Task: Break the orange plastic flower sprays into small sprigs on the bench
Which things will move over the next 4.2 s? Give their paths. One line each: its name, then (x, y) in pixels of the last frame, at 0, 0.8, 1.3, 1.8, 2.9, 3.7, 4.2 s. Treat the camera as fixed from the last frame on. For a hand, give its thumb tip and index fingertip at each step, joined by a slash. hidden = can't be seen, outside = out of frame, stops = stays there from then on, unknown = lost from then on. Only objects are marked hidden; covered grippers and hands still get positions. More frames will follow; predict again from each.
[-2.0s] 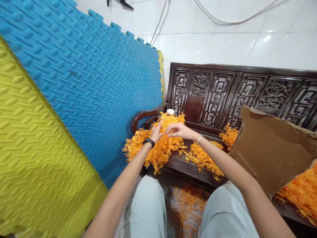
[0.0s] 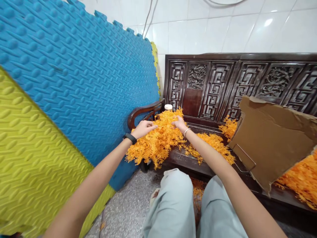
orange plastic flower spray: (165, 121) (157, 109) (155, 89) (152, 100) (199, 139) (206, 152) (197, 141)
left hand: (158, 126)/(152, 131) (152, 94)/(156, 98) (153, 86)/(154, 80) (152, 93)/(155, 93) (208, 154)/(209, 148) (204, 128)/(206, 139) (208, 134)/(208, 135)
right hand: (171, 124)/(172, 118) (159, 120)/(168, 111) (155, 132)/(162, 120) (162, 130)/(166, 116) (218, 140)/(214, 137) (210, 143)/(210, 141) (215, 137)/(212, 134)

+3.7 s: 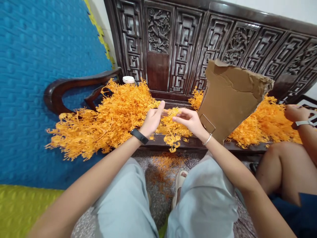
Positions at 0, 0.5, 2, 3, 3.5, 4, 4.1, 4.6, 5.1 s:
orange plastic flower spray: (170, 129) (159, 118) (161, 130) (166, 129) (153, 137) (152, 142) (152, 143) (151, 139) (154, 137)
small orange plastic sprig: hidden hidden hidden hidden (190, 125) (183, 116) (183, 114) hidden hidden
left hand: (165, 101)/(171, 115) (171, 108)/(172, 109) (167, 111)/(167, 108) (167, 107)/(167, 110) (147, 103)/(149, 106) (171, 132)/(164, 136) (169, 131)/(164, 134) (166, 130)/(158, 134) (169, 122)/(165, 124)
right hand: (173, 118)/(174, 116) (178, 111)/(176, 107) (168, 121)/(171, 119) (176, 125)/(178, 123) (190, 126)/(190, 126) (183, 117)/(181, 116) (183, 115)/(180, 114) (169, 114)/(167, 121) (168, 119)/(171, 121)

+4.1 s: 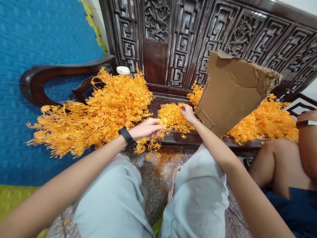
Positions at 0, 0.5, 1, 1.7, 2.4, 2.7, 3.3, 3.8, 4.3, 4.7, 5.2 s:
orange plastic flower spray: (149, 140) (148, 136) (151, 133) (149, 136) (143, 133) (150, 132) (146, 141) (154, 123) (158, 144) (157, 143) (149, 146)
small orange plastic sprig: hidden hidden hidden hidden hidden hidden hidden hidden hidden (173, 103) (180, 105)
left hand: (168, 128)/(162, 131) (164, 126)/(156, 131) (167, 117)/(163, 120) (161, 116)/(155, 122) (147, 109)/(149, 113) (159, 109)/(159, 112) (166, 116)/(165, 118) (159, 103)/(161, 104) (155, 105)/(147, 120) (157, 107)/(154, 115) (170, 135)/(164, 141)
right hand: (182, 111)/(179, 109) (167, 109)/(165, 116) (167, 114)/(169, 117) (156, 115)/(160, 118) (148, 109)/(155, 114) (162, 103)/(166, 109) (163, 109)/(167, 113) (165, 105)/(169, 109) (171, 116)/(171, 118) (169, 105)/(173, 107) (176, 104)/(179, 103)

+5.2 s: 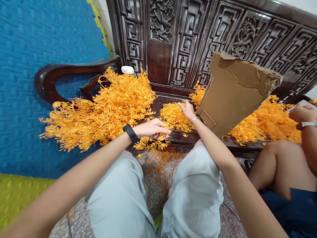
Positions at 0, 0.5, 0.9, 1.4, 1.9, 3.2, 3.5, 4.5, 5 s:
orange plastic flower spray: (152, 142) (151, 139) (153, 136) (158, 134) (159, 138) (159, 136) (158, 131) (151, 134) (154, 130)
left hand: (172, 132)/(166, 138) (167, 126)/(164, 131) (169, 119)/(165, 124) (169, 116)/(164, 125) (164, 117)/(158, 123) (148, 94)/(143, 113) (162, 101)/(162, 107) (161, 111)/(163, 108) (167, 111)/(165, 107)
right hand: (179, 103)/(181, 102) (160, 124)/(162, 123) (164, 112)/(166, 115) (167, 110)/(171, 117) (171, 113)/(172, 119) (170, 104)/(172, 108) (171, 102)/(173, 103) (176, 105)/(176, 105) (165, 111)/(166, 110)

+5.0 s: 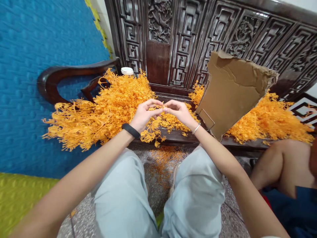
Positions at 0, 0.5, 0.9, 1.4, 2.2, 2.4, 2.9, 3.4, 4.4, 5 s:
orange plastic flower spray: (153, 129) (154, 130) (156, 130) (155, 129) (156, 130) (159, 133) (156, 135) (152, 133) (153, 133) (158, 135)
left hand: (165, 110)/(163, 106) (166, 107)/(164, 104) (168, 109)/(164, 107) (167, 107)/(162, 107) (161, 100)/(160, 110) (161, 100)/(156, 111) (164, 103)/(160, 113) (162, 101)/(163, 108) (166, 105)/(168, 110) (161, 97)/(157, 114)
right hand: (163, 110)/(164, 109) (169, 104)/(172, 105) (167, 108)/(168, 103) (166, 108)/(168, 109) (167, 109)/(168, 107) (167, 110)/(168, 110) (164, 113)/(167, 112) (166, 108)/(172, 109) (167, 108)/(172, 109) (166, 111)/(170, 112)

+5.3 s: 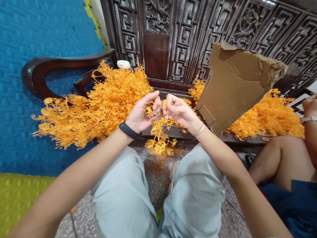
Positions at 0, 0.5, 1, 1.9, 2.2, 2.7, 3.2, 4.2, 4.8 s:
orange plastic flower spray: (159, 134) (158, 135) (160, 129) (154, 128) (156, 127) (157, 129) (155, 127) (160, 132) (157, 126)
small orange plastic sprig: hidden (183, 90) (184, 104) hidden hidden hidden hidden hidden hidden
small orange plastic sprig: hidden hidden hidden hidden hidden hidden hidden (168, 106) (185, 103)
left hand: (158, 88)/(153, 108) (146, 82)/(152, 103) (159, 100)/(163, 103) (162, 101)/(157, 101) (164, 101)/(158, 101) (162, 101)/(159, 102) (163, 102)/(159, 103) (151, 83)/(147, 102) (152, 87)/(165, 92)
right hand: (166, 105)/(171, 107) (180, 88)/(179, 93) (182, 104)/(182, 103) (166, 108)/(165, 103) (166, 108)/(169, 105) (168, 107)/(164, 103) (167, 105)/(167, 104) (169, 104)/(167, 103) (184, 102)/(183, 100)

